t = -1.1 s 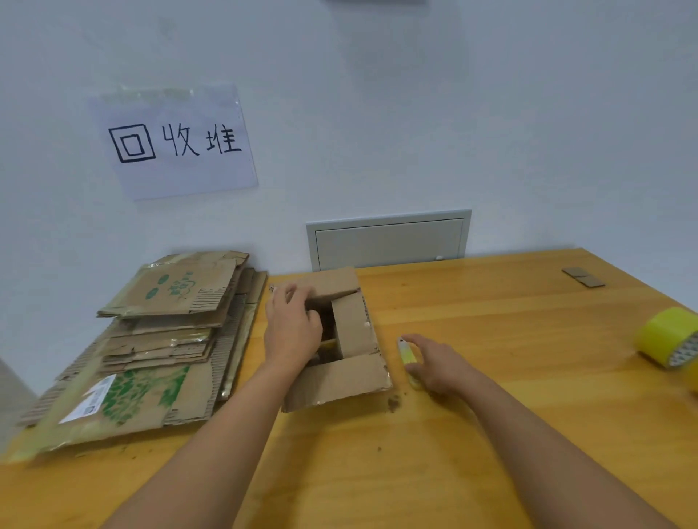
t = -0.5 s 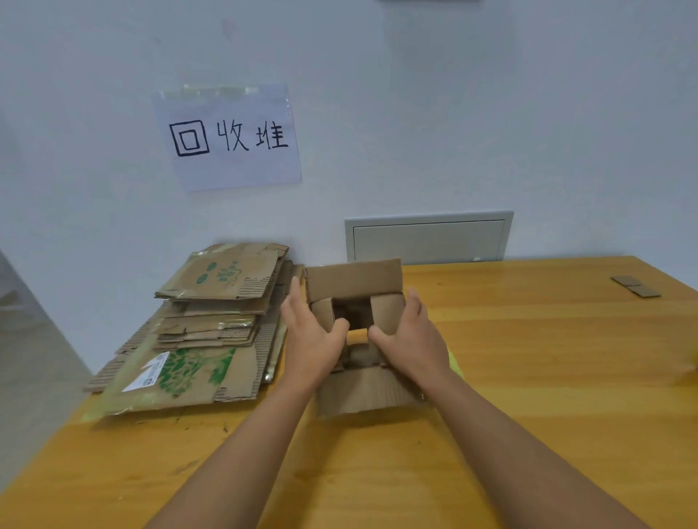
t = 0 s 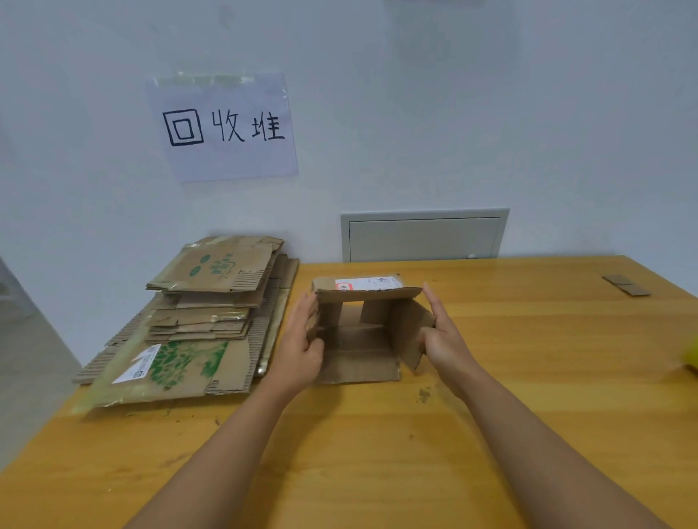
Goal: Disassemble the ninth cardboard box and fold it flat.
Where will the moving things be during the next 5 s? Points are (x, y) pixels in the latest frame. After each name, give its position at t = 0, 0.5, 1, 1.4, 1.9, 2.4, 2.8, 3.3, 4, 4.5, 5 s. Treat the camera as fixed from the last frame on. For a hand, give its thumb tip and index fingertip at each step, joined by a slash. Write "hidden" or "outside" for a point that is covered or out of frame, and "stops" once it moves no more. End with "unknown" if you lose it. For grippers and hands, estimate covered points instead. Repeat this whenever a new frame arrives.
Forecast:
small brown cardboard box: (368, 329) (363, 286) (376, 286) (365, 288) (379, 280) (382, 302) (375, 327) stops
left hand: (317, 339)/(318, 288) (301, 254)/(327, 260) (343, 301)/(335, 273) (360, 291)/(311, 259) (342, 302)/(327, 252) (347, 313)/(353, 307) (354, 332)/(350, 322) (361, 319)/(359, 302) (370, 323)/(365, 303) (379, 329)/(364, 301) (392, 337)/(367, 305)
right hand: (422, 332)/(417, 282) (411, 286)/(405, 263) (406, 294)/(415, 274) (377, 301)/(408, 273) (414, 291)/(408, 294) (448, 297)/(451, 282) (429, 329)/(432, 329) (374, 322)/(370, 304) (382, 321)/(388, 302) (382, 322)/(392, 300) (389, 325)/(396, 303)

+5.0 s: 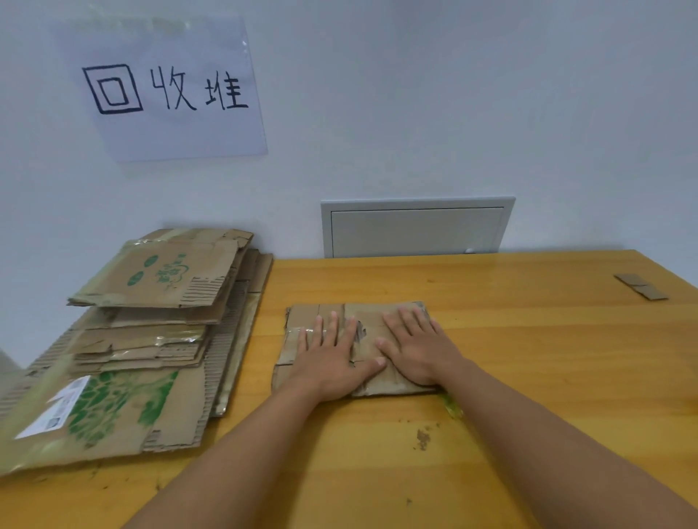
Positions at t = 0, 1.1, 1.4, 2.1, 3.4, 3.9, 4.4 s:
small brown cardboard box: (358, 349) (345, 349) (338, 348) (338, 347) (336, 350) (337, 324) (201, 238)
left hand: (382, 359)/(352, 315) (327, 340)/(327, 315) (329, 336)/(327, 311) (331, 345)/(326, 318) (295, 363)/(278, 332) (296, 368)/(300, 315) (154, 301)/(148, 236)
right hand: (378, 340)/(386, 311) (360, 331)/(379, 314) (336, 327)/(341, 305) (345, 346)/(352, 318) (362, 382)/(388, 344) (358, 372)/(377, 320) (229, 320)/(248, 236)

